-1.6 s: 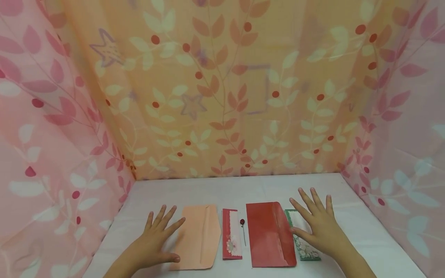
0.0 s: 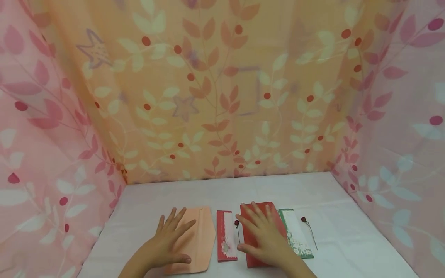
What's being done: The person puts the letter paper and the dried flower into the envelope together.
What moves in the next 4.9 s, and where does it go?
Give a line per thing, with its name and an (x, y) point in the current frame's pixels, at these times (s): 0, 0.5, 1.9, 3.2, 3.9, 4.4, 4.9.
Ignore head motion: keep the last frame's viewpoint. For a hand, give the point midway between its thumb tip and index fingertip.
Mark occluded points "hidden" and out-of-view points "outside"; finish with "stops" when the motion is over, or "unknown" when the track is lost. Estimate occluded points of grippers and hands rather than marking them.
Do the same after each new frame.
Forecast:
left hand: (191, 243) (192, 244) (196, 247) (200, 249) (192, 253) (189, 250) (189, 250)
right hand: (236, 233) (223, 237) (205, 247) stops

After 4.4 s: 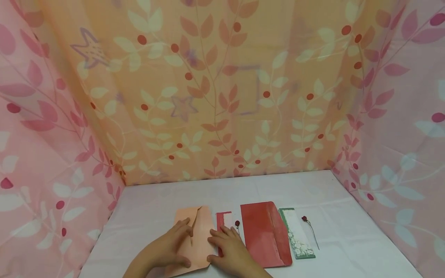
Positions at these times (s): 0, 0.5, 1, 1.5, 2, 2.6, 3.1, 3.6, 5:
right hand: (206, 251) (206, 251) (205, 248) (215, 234) (227, 235) (228, 244) (229, 248) (230, 244) (231, 242)

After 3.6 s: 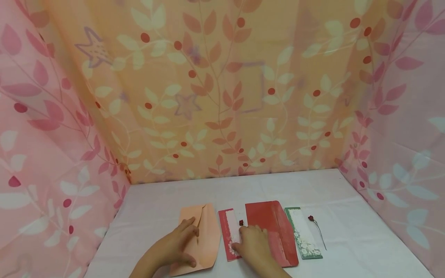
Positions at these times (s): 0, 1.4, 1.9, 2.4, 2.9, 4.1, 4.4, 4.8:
red-bordered floral letter paper: (231, 234) (229, 233) (230, 236) (232, 233) (231, 225) (221, 223) (216, 223) (211, 228)
right hand: (235, 243) (236, 241) (234, 239) (237, 233) (237, 229) (227, 228) (222, 227) (216, 229)

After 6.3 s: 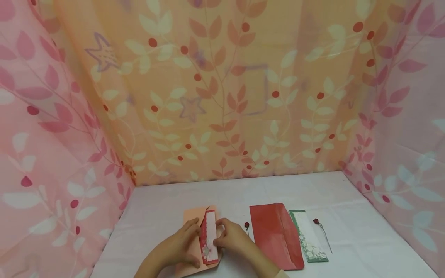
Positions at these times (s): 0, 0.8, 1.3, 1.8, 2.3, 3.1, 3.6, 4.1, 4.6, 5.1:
right hand: (213, 235) (212, 233) (208, 231) (206, 232) (203, 235) (204, 236) (209, 238) (223, 234) (235, 235) (241, 234)

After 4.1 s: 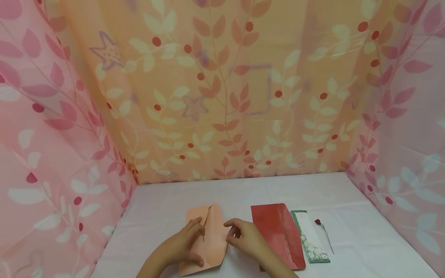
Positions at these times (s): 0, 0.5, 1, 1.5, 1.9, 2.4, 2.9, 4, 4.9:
dried red rose with stem: (250, 233) (250, 233) (250, 233) (250, 233) (250, 235) (250, 234) (250, 235) (250, 228) (242, 220)
right hand: (225, 234) (236, 234) (242, 233) (248, 235) (248, 239) (248, 241) (251, 242) (250, 234) (240, 224)

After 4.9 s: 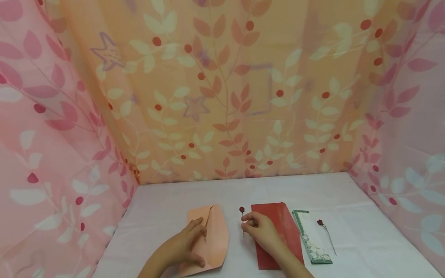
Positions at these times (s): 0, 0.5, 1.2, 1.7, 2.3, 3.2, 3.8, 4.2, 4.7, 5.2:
dried red rose with stem: (243, 221) (232, 219) (222, 220) (217, 221) (213, 225) (207, 229) (205, 229) hidden hidden hidden
right hand: (241, 224) (231, 221) (220, 223) (215, 225) (210, 229) (205, 234) stops

